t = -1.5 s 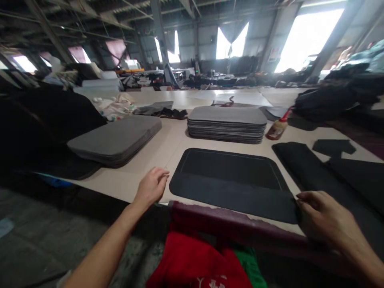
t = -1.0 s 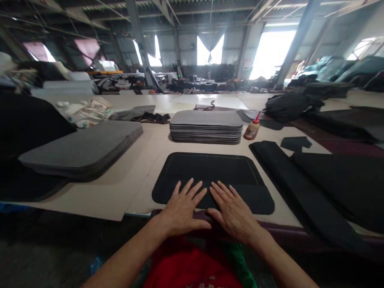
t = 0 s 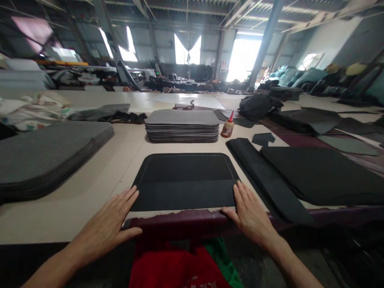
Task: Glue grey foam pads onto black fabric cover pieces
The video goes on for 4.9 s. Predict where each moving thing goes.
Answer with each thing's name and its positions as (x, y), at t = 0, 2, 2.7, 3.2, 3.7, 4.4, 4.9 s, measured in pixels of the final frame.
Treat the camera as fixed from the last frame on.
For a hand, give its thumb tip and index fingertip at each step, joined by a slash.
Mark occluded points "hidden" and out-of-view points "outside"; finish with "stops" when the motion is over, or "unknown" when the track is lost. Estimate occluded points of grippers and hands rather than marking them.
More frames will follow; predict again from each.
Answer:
glue bottle with red nozzle: (228, 128) (201, 155) (160, 193) (152, 193) (148, 193) (145, 192) (163, 190)
left hand: (139, 228)/(139, 194) (130, 235)/(138, 198) (131, 237)/(135, 197) (131, 235)/(135, 197) stops
right hand: (222, 209)/(234, 187) (202, 162)/(204, 151) (163, 194)/(163, 184) (155, 194)/(154, 187) (152, 192)/(150, 187) (148, 190)/(146, 184) (167, 186)/(164, 181)

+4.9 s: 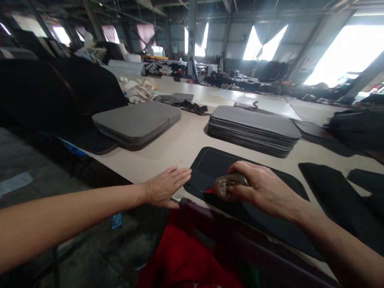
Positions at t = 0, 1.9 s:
glue bottle with red nozzle: (228, 187) outside
right hand: (236, 186)/(231, 179) outside

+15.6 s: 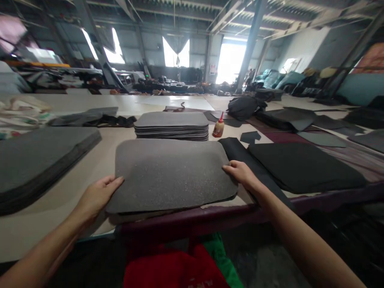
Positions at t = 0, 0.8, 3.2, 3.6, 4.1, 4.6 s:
grey foam pad: (173, 174) (177, 179) (184, 182) (181, 182) (172, 180) (172, 180)
left hand: (127, 178)/(124, 184) (133, 180)/(129, 185) (126, 185)/(124, 176) (125, 179)/(129, 177) (200, 177)/(198, 166) (160, 170)/(151, 160)
right hand: (222, 167)/(231, 172) (223, 171)/(227, 174) (224, 173)/(228, 170) (229, 168)/(230, 168) (206, 175)/(204, 170) (209, 176)/(206, 172)

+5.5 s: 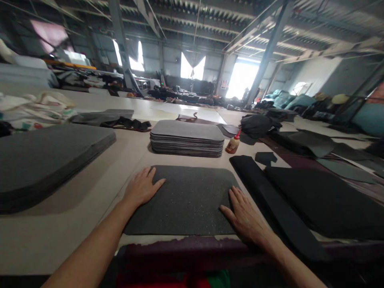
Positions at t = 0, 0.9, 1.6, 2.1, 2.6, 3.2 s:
grey foam pad: (188, 198) (188, 198) (188, 198) (190, 228) (190, 136) (192, 109)
left hand: (163, 179)/(154, 168) (162, 179)/(154, 168) (157, 220)/(158, 197) (97, 279)/(142, 238) (124, 137)/(121, 144) (152, 112)/(158, 109)
right hand: (222, 208)/(230, 192) (224, 182)/(234, 175) (219, 224)/(219, 200) (250, 255)/(229, 234) (240, 146)/(235, 148) (226, 117)/(221, 113)

